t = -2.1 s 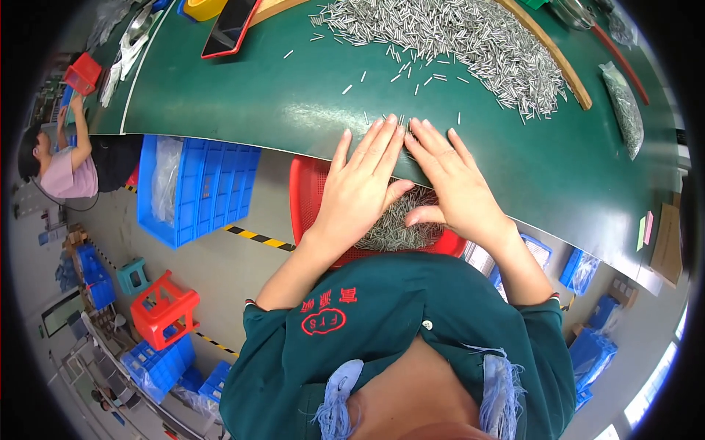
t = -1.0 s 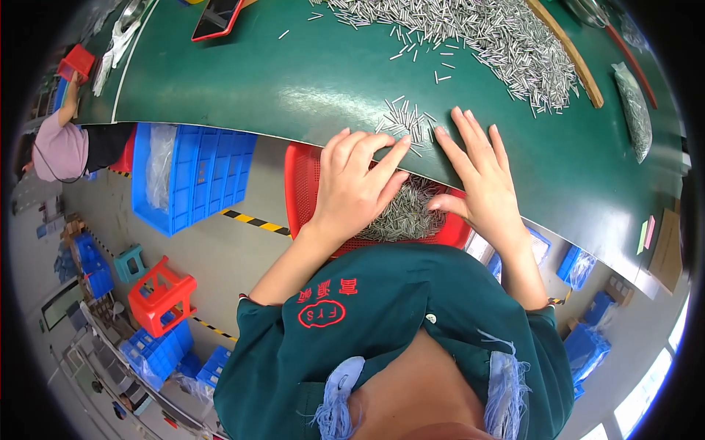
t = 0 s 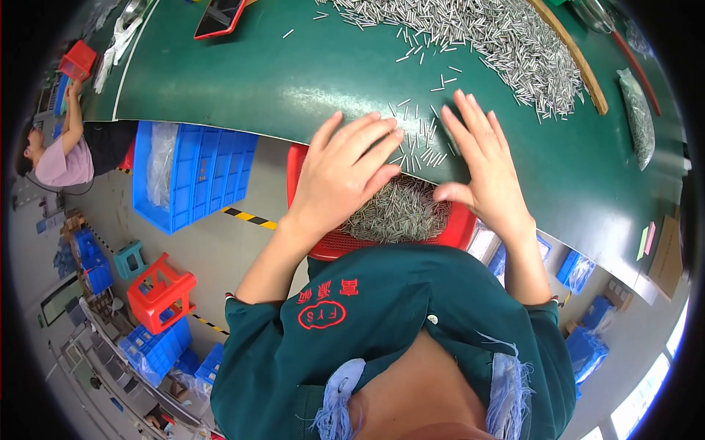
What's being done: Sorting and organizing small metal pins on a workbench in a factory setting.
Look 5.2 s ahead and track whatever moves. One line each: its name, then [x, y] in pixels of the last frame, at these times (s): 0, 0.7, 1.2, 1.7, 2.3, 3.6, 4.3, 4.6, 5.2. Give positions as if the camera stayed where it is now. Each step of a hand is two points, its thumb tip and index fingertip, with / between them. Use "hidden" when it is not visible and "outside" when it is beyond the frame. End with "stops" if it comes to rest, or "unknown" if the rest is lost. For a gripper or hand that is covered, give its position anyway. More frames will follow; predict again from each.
small bunch of metal pins: [419, 141] [408, 164] hidden hidden hidden hidden hidden hidden hidden
left hand: [394, 174]/[402, 136] [400, 202]/[406, 140] [427, 85]/[437, 60] [376, 131]/[389, 103] [379, 43]/outside [422, 192]/[432, 118] [410, 198]/[428, 177] [393, 175]/[406, 149] [387, 156]/[408, 130]
right hand: [425, 199]/[441, 112] [413, 232]/[414, 140] [443, 151]/[446, 109] [438, 152]/[444, 112] [440, 140]/[477, 76] [426, 210]/[444, 133] [439, 223]/[452, 155] unknown

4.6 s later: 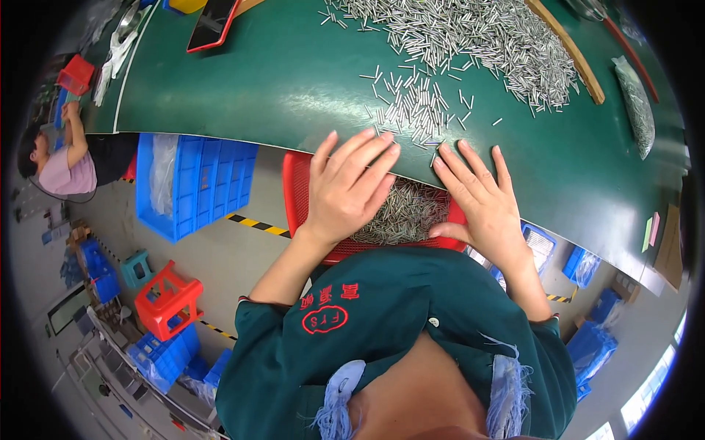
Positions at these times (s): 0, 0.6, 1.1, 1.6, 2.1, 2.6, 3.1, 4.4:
left hand: [387, 176]/[398, 150] [381, 158]/[399, 130] [383, 158]/[412, 139] [383, 158]/[415, 136] [372, 167]/[405, 152] [381, 160]/[409, 141] [356, 146]/[383, 120] [385, 191]/[410, 176]

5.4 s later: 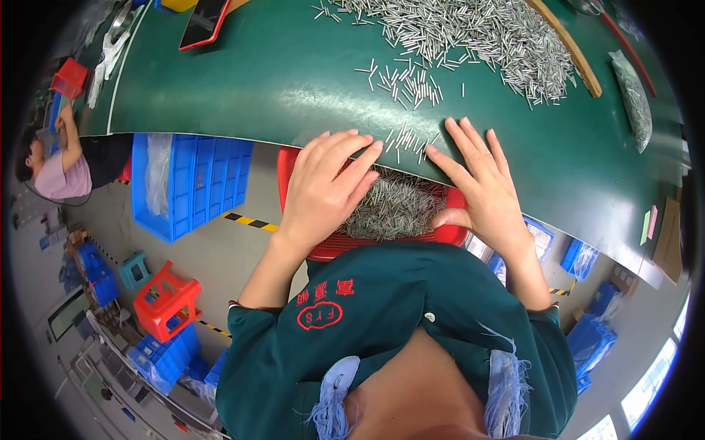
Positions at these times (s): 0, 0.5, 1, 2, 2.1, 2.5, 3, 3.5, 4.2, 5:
small bunch of metal pins: [408, 143] [412, 142] [410, 84] [414, 140] [412, 139] [405, 141] [394, 76] [405, 124] [397, 132] hidden
left hand: [371, 174]/[380, 143] [380, 149]/[400, 126] [393, 137]/[410, 110] [367, 176]/[375, 150] [370, 173]/[380, 148] [377, 147]/[396, 122] [355, 104]/[359, 73] [379, 151]/[400, 119] [357, 146]/[368, 117] [326, 120]/[271, 68]
right hand: [427, 223]/[430, 145] [414, 225]/[422, 130] [429, 159]/[443, 90] [430, 217]/[443, 136] [427, 216]/[438, 134] [410, 210]/[415, 128] [404, 174]/[426, 90] [403, 214]/[414, 127] [411, 208]/[412, 131] [411, 224]/[394, 163]

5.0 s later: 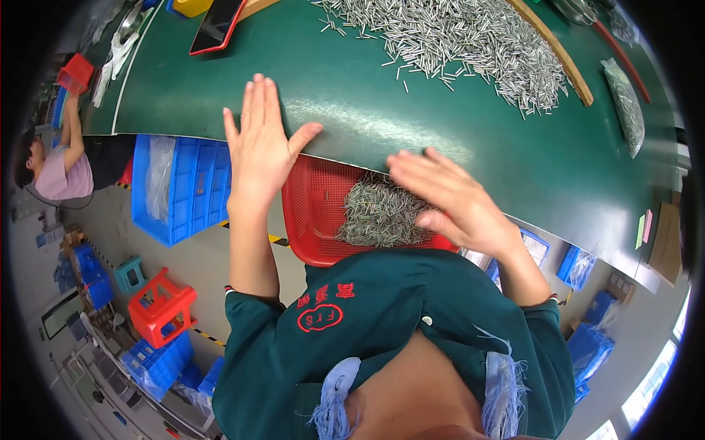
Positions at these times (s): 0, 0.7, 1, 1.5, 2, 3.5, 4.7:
small bunch of metal pins: hidden [417, 88] [412, 113] [406, 125] [407, 133] hidden hidden
left hand: [330, 128]/[279, 77] [406, 136]/[411, 88] [401, 172]/[400, 115] [373, 181]/[377, 145] [395, 176]/[398, 131] [391, 134]/[370, 69] [418, 149]/[424, 94]
right hand: [410, 229]/[394, 171] [392, 183]/[423, 97] [392, 219]/[415, 131] [419, 214]/[435, 136] [411, 206]/[419, 131] [428, 147]/[435, 87] [452, 162]/[471, 111]

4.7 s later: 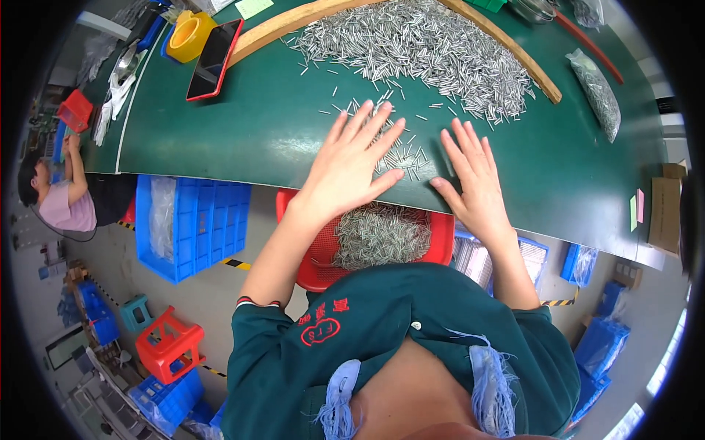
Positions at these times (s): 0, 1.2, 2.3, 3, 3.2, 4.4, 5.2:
small bunch of metal pins: [391, 141] [376, 139] [373, 139] [378, 145] [378, 143] [374, 142] [376, 154]
left hand: [400, 173]/[400, 122] [357, 199]/[340, 156] [383, 207]/[389, 178] [382, 188]/[383, 161] [383, 183]/[383, 156] [356, 172]/[371, 152] [356, 162]/[372, 136]
right hand: [432, 181]/[443, 131] [415, 233]/[416, 169] [407, 231]/[401, 166] [400, 216]/[397, 154] [396, 209]/[394, 151] [397, 221]/[403, 137] [387, 216]/[391, 129]

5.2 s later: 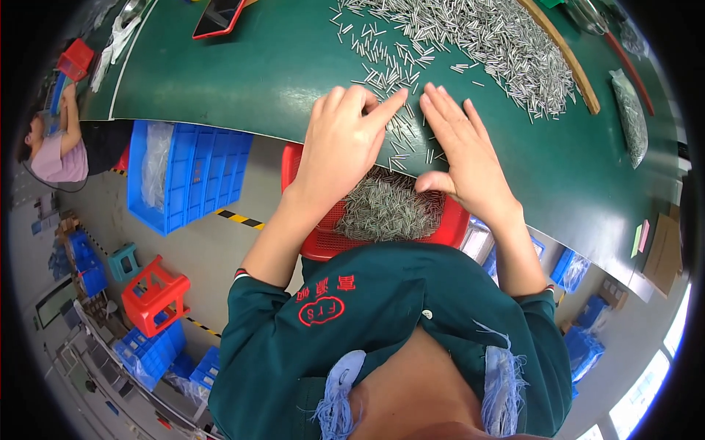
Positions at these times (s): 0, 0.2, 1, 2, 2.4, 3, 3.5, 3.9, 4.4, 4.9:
small bunch of metal pins: [403, 121] [405, 122] [390, 151] [414, 124] [403, 136] [407, 135] [416, 140] [422, 195] hidden hidden
left hand: [379, 125]/[402, 100] [377, 114]/[406, 89] [359, 150]/[380, 126] [404, 205]/[412, 133] [368, 184]/[359, 132] [387, 176]/[398, 145] [403, 189]/[411, 127] [409, 223]/[427, 178] [354, 87]/[370, 66] [354, 86]/[367, 67]
right hand: [406, 191]/[424, 97] [400, 174]/[422, 86] [394, 219]/[387, 124] [404, 224]/[419, 132] [425, 219]/[444, 133] [417, 204]/[437, 123] [415, 205]/[436, 120] [415, 236]/[433, 136] [432, 193]/[450, 95] [433, 187]/[449, 96]

